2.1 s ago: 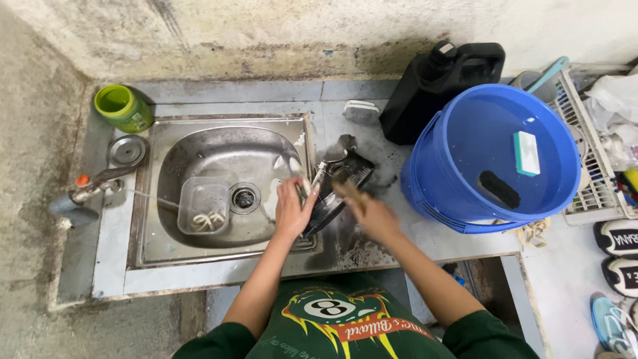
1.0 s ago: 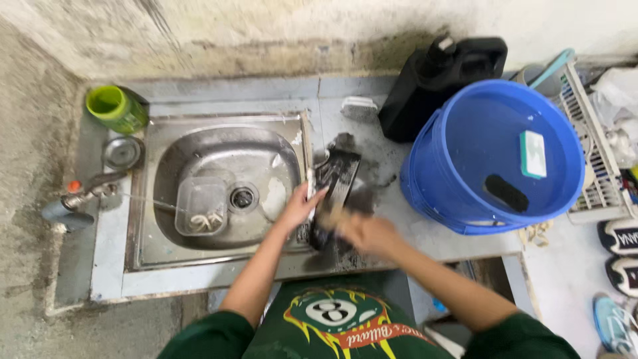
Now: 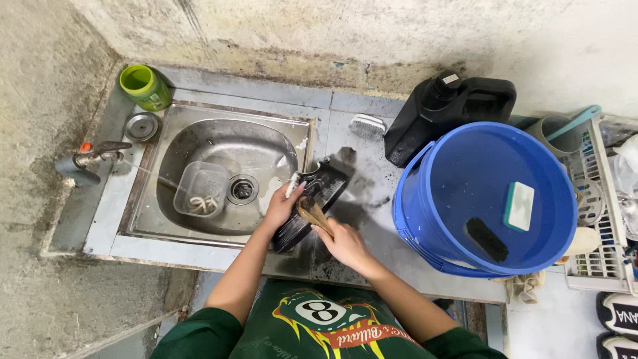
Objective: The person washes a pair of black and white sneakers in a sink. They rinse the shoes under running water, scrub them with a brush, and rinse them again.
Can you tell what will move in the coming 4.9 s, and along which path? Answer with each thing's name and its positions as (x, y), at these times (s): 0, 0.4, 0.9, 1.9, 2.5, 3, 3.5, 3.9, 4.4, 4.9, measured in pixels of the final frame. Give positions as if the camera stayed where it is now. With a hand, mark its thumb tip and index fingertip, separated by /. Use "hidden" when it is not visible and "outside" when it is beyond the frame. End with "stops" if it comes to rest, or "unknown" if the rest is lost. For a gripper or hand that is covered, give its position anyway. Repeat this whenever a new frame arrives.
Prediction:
black and white sneaker: (314, 197) (265, 193) (256, 193) (252, 199) (263, 201) (283, 206) (275, 205) (260, 193) (234, 186) (221, 187)
wooden-handled scrub brush: (314, 215) (340, 192) (318, 196) (327, 219) (378, 247) (385, 243) (397, 264) (301, 255) (261, 263) (273, 266)
left hand: (302, 188)/(305, 187) (244, 185)/(249, 187) (238, 182)/(243, 182) (240, 186)/(245, 188) (249, 190)/(253, 197) (268, 195)/(272, 197) (256, 196)/(261, 197) (243, 184)/(248, 185) (217, 177)/(225, 176) (202, 174)/(210, 173)
right hand: (325, 219)/(334, 222) (337, 206)/(344, 217) (329, 206)/(334, 216) (321, 241)/(328, 256) (362, 255)/(368, 266) (383, 255)/(394, 259) (389, 273)/(394, 284) (302, 269)/(311, 273) (259, 276)/(272, 266) (272, 281)/(285, 285)

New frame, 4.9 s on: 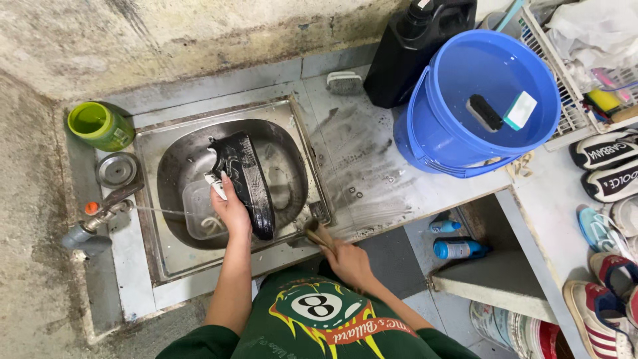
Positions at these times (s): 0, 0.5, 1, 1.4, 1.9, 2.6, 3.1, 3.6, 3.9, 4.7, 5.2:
black and white sneaker: (245, 182) (235, 188) (242, 180) (246, 183) (323, 162) (342, 162) stops
wooden-handled scrub brush: (319, 236) (337, 196) (369, 133) (340, 101) (360, 138) (351, 174) (343, 176) (348, 144) (348, 151) (346, 130) (353, 128)
left hand: (224, 177)/(228, 174) (214, 181)/(221, 181) (223, 178)/(229, 176) (229, 180)/(234, 181) (303, 156)/(305, 155) (326, 153)/(322, 154) (323, 155)/(325, 155) (325, 151)/(326, 151) (326, 150)/(327, 150) (321, 149)/(319, 151) (322, 148)/(326, 146)
right hand: (326, 248)/(336, 247) (337, 210)/(345, 209) (364, 140)/(372, 149) (330, 111)/(339, 126) (364, 150)/(369, 156) (359, 177)/(367, 180) (354, 168)/(367, 173) (354, 161)/(364, 162) (358, 160)/(367, 162) (347, 136)/(359, 143) (355, 140)/(365, 145)

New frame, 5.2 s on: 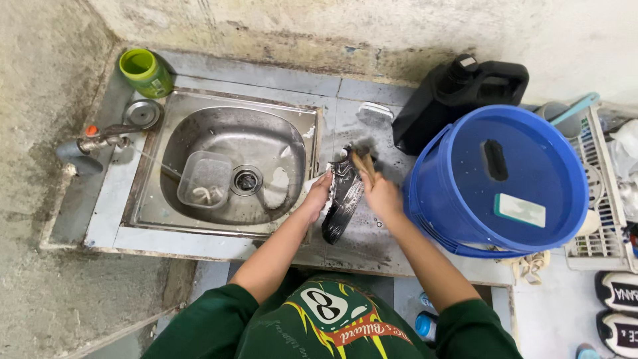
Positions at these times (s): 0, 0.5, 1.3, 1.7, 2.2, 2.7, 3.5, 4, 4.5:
black and white sneaker: (343, 195) (342, 191) (334, 189) (332, 191) (338, 190) (333, 191) (332, 193) (325, 166) (319, 172)
wooden-handled scrub brush: (363, 167) (367, 168) (370, 190) (365, 189) (381, 188) (361, 176) (376, 188) (371, 206) (368, 197)
left hand: (328, 174)/(334, 174) (330, 168)/(334, 165) (329, 168)/(328, 166) (330, 168)/(328, 168) (329, 168)/(326, 170) (329, 171)/(328, 164) (322, 186)/(318, 180) (332, 177)/(328, 175) (332, 179)/(339, 197)
right hand: (359, 179)/(369, 188) (357, 190)/(359, 191) (367, 202)/(371, 210) (365, 199)/(366, 213) (369, 202)/(372, 217) (363, 188)/(368, 197) (372, 195)/(375, 203) (364, 212)/(370, 218) (359, 208)/(366, 209)

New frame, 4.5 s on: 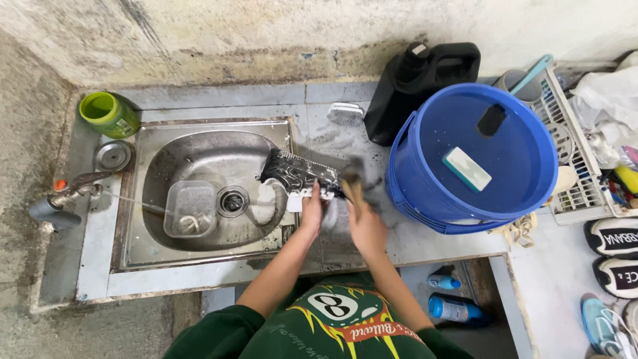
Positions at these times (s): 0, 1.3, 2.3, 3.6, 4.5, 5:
black and white sneaker: (302, 177) (307, 179) (310, 181) (305, 178) (322, 188) (317, 192)
wooden-handled scrub brush: (353, 191) (323, 186) (371, 202) (360, 200) (318, 202) (319, 190)
left hand: (316, 181)/(327, 197) (312, 190)/(329, 196) (312, 187)/(328, 187) (312, 182)/(324, 188) (309, 171)/(312, 173) (304, 174)/(313, 171)
right hand: (347, 204)/(354, 203) (333, 206)/(343, 205) (357, 205)/(359, 210) (356, 212)/(362, 217) (333, 198)/(336, 202) (331, 194)/(341, 197)

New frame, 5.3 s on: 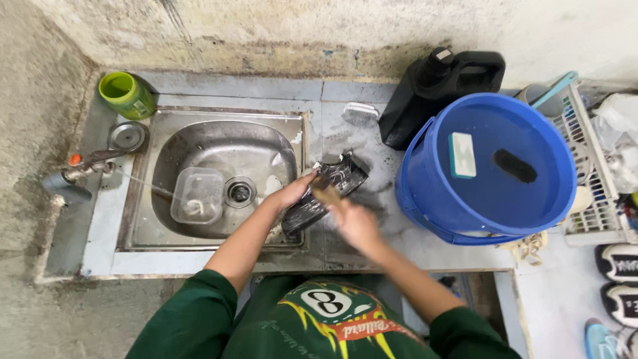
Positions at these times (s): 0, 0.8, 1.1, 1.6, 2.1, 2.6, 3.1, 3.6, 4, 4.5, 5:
black and white sneaker: (325, 194) (323, 201) (323, 203) (304, 192) (193, 184) (161, 187) (192, 176) (186, 164) (171, 167) (186, 184) (183, 194)
wooden-handled scrub brush: (326, 195) (356, 176) (357, 177) (350, 193) (374, 185) stops
clear plastic container with shoelaces: (197, 195) (197, 195) (197, 195) (197, 195) (205, 193) (213, 192) (269, 178) (264, 177) stops
left hand: (315, 173)/(323, 173) (315, 174)/(322, 174) (315, 176)/(326, 190) (282, 177)/(296, 179) (160, 181)/(180, 179) (120, 188)/(146, 181) (169, 171)/(182, 172) (170, 171)/(177, 168) (156, 173)/(162, 170) (162, 181)/(164, 175) (142, 175)/(163, 177)
right hand: (341, 198)/(350, 209) (350, 194)/(356, 205) (349, 197)/(355, 215) (355, 205)/(361, 208) (277, 195)/(278, 183) (223, 194)/(225, 195) (271, 189)/(297, 179) (195, 172)/(190, 179) (162, 170)/(177, 161) (191, 197)/(209, 169) (196, 212)/(203, 174)

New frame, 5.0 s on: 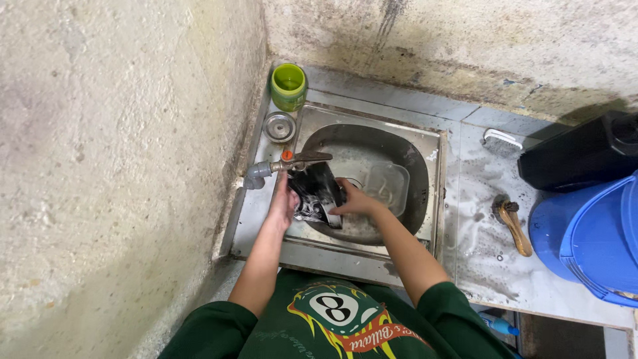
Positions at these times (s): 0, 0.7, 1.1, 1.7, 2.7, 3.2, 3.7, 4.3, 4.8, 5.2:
black and white sneaker: (315, 193) (316, 190) (319, 196) (330, 188) (308, 183) (314, 184) (311, 184) (311, 182) (313, 185) (311, 190)
wooden-handled scrub brush: (513, 226) (513, 226) (513, 226) (508, 215) (326, 186) (314, 182) (333, 189) (335, 187) (336, 190) (342, 202)
left hand: (285, 170)/(296, 173) (281, 159)/(295, 159) (296, 175)/(311, 177) (308, 173)/(330, 175) (288, 172)/(303, 169) (290, 179)/(308, 174) (293, 172)/(308, 173) (294, 177)/(311, 174) (294, 173)/(316, 171) (289, 178)/(306, 172)
right hand: (330, 215)/(333, 177) (284, 187)/(284, 171) (342, 198)/(344, 185) (497, 216)/(515, 216) (323, 194)/(326, 191) (318, 195)/(325, 196) (327, 198)/(332, 198) (328, 197)/(332, 198) (328, 200)/(332, 199) (334, 203)/(336, 211)

